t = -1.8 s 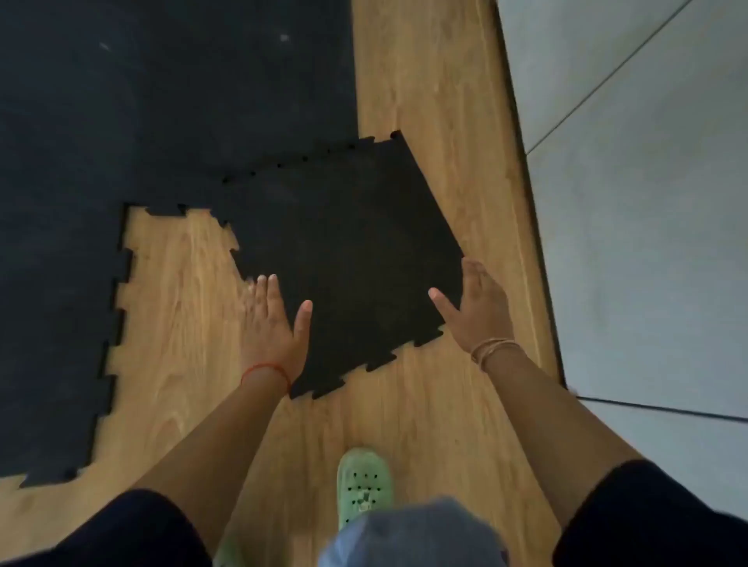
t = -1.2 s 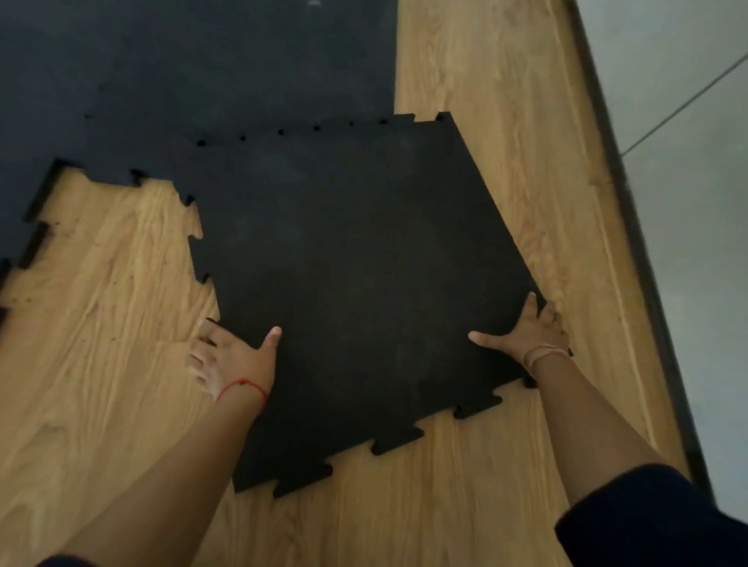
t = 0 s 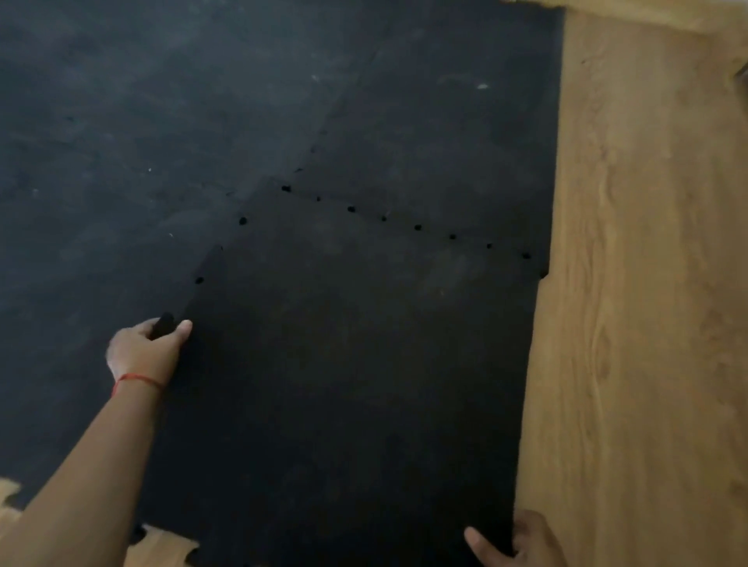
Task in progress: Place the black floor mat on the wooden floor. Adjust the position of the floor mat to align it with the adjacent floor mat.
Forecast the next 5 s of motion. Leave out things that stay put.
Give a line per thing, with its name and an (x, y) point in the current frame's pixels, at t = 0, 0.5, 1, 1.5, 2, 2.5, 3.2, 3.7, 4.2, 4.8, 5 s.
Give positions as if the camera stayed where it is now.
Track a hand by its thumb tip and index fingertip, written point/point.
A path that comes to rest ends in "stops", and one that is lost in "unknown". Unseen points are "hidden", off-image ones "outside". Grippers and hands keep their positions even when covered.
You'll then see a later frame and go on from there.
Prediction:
black interlocking floor mat: (345, 368) (344, 368) (354, 373) (344, 378) (333, 388) (324, 395) (332, 404) (331, 399) (334, 407) (337, 404) (329, 417)
left hand: (184, 323)/(165, 324) (251, 310)/(199, 297) (228, 339)/(168, 333) (180, 372)/(123, 356) (112, 494)/(99, 531) (95, 508)/(86, 531) (76, 526)/(34, 539) (140, 474)/(56, 493) (126, 493)/(55, 539) (129, 495)/(69, 534) (123, 487)/(50, 531)
right hand: (458, 502)/(513, 499) (498, 339)/(520, 357) (502, 364)/(537, 369) (459, 356)/(515, 324) (198, 351)/(223, 291) (203, 384)/(218, 311) (190, 381)/(196, 309) (155, 394)/(172, 342) (160, 396)/(173, 344) (175, 387)/(182, 343) (176, 377)/(182, 323)

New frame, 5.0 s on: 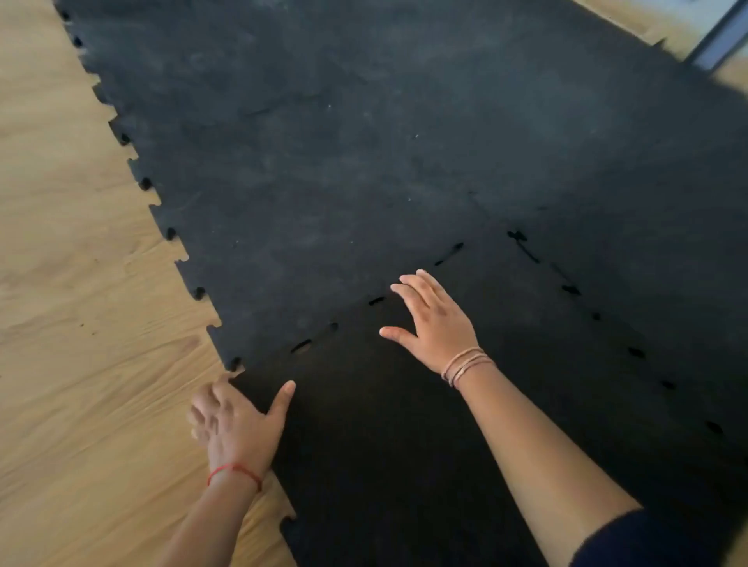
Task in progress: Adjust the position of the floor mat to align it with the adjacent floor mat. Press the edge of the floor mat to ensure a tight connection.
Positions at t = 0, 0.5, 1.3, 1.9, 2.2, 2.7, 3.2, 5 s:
black interlocking floor mat: (479, 456) (467, 436) (444, 436) (474, 456) (486, 455) (490, 456) (462, 453) (488, 437)
left hand: (290, 380)/(224, 371) (408, 334)/(365, 282) (398, 339)/(369, 301) (326, 363)/(260, 335) (280, 396)/(222, 378) (282, 397)/(219, 372) (377, 350)/(318, 321) (427, 269)/(408, 268)
right hand: (379, 324)/(397, 281) (517, 319)/(573, 297) (524, 309)/(561, 302) (524, 319)/(562, 298) (368, 335)/(391, 291) (356, 327)/(382, 299) (636, 482)/(738, 552) (747, 540)/(731, 542)

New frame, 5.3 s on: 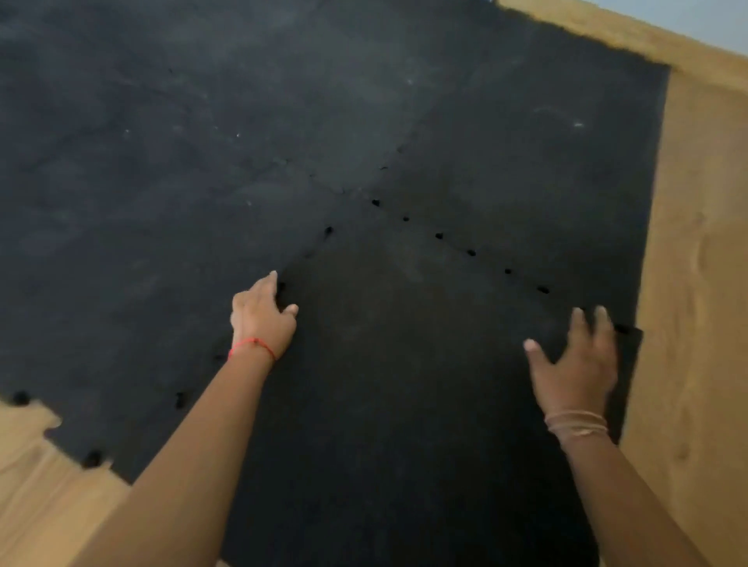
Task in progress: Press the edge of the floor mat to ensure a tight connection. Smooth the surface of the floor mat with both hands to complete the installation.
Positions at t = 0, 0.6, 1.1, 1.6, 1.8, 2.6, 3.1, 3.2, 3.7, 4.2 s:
black interlocking floor mat: (403, 403) (395, 403) (401, 404) (406, 400) (394, 411) (368, 416) (371, 397) (372, 394) (362, 387) (370, 370)
left hand: (287, 301)/(265, 273) (174, 451)/(111, 455) (178, 444)/(118, 442) (192, 435)/(146, 418) (193, 431)/(143, 410) (285, 328)/(258, 288) (304, 305)/(286, 286) (305, 309)/(285, 286) (345, 262)/(338, 223) (360, 251)/(353, 218)
right hand: (534, 344)/(580, 311) (221, 372)/(219, 318) (224, 369)/(223, 315) (232, 387)/(247, 345) (217, 393)/(221, 332) (290, 316)/(303, 264) (318, 270)/(334, 228) (319, 270)/(333, 230) (355, 257)/(392, 220) (358, 255)/(389, 218)

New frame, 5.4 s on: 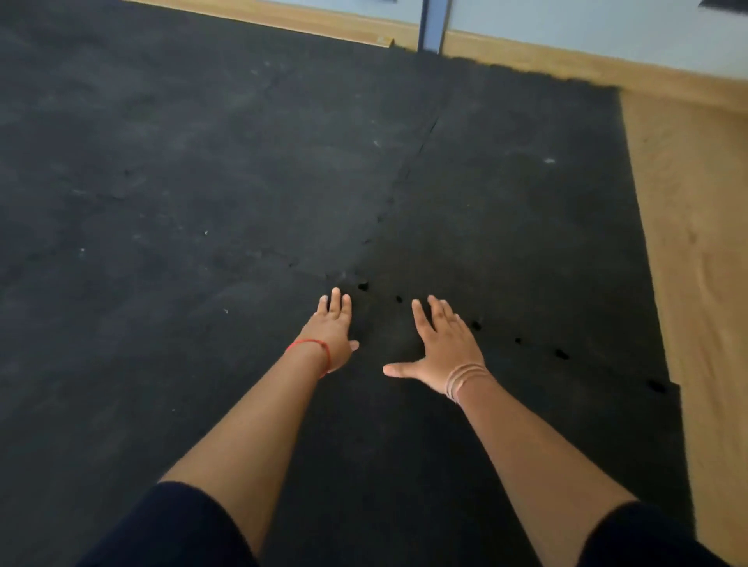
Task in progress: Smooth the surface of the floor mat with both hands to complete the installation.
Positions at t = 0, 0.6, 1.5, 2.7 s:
black interlocking floor mat: (409, 479) (422, 468) (444, 501) (447, 497)
left hand: (354, 339)/(344, 291) (355, 347)/(354, 284) (426, 355)/(388, 307) (518, 397)/(491, 334)
right hand: (380, 363)/(416, 295) (387, 350)/(399, 300) (448, 377)/(480, 325) (517, 425)/(561, 353)

